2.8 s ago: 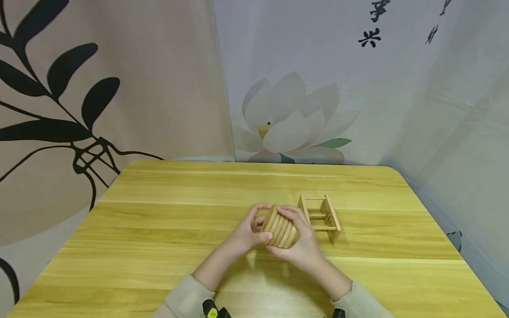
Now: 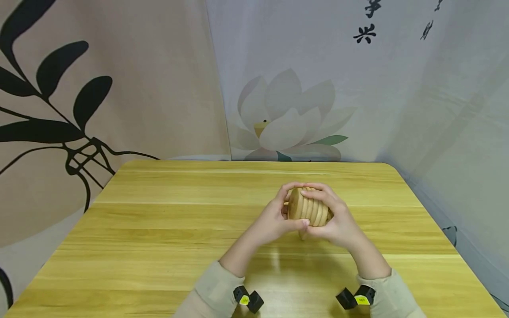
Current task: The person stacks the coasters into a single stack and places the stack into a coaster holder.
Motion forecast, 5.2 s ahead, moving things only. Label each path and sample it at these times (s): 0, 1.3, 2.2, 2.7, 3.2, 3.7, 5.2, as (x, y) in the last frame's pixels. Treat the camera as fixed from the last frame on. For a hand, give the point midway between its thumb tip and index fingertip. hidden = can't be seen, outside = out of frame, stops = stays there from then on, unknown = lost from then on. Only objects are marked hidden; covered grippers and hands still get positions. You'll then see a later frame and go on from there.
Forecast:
stack of round wooden coasters: (309, 208) (319, 206) (321, 200) (321, 199) (321, 201) (321, 203) (321, 207)
left hand: (302, 202) (315, 200) (317, 194) (317, 193) (317, 195) (317, 197) (317, 200)
right hand: (296, 210) (307, 206) (311, 201) (311, 200) (310, 203) (311, 204) (309, 208)

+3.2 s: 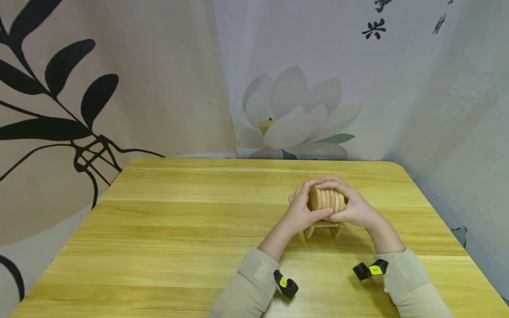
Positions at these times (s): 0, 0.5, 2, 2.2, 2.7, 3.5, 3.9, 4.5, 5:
stack of round wooden coasters: (327, 201) (327, 202) (327, 206) (326, 206) (324, 207) (321, 210) stops
left hand: (323, 195) (323, 196) (323, 199) (323, 199) (321, 200) (319, 199) (319, 200) (314, 196) (306, 195)
right hand: (316, 202) (317, 203) (315, 207) (315, 207) (313, 208) (310, 211) (307, 211) (311, 210) (321, 203)

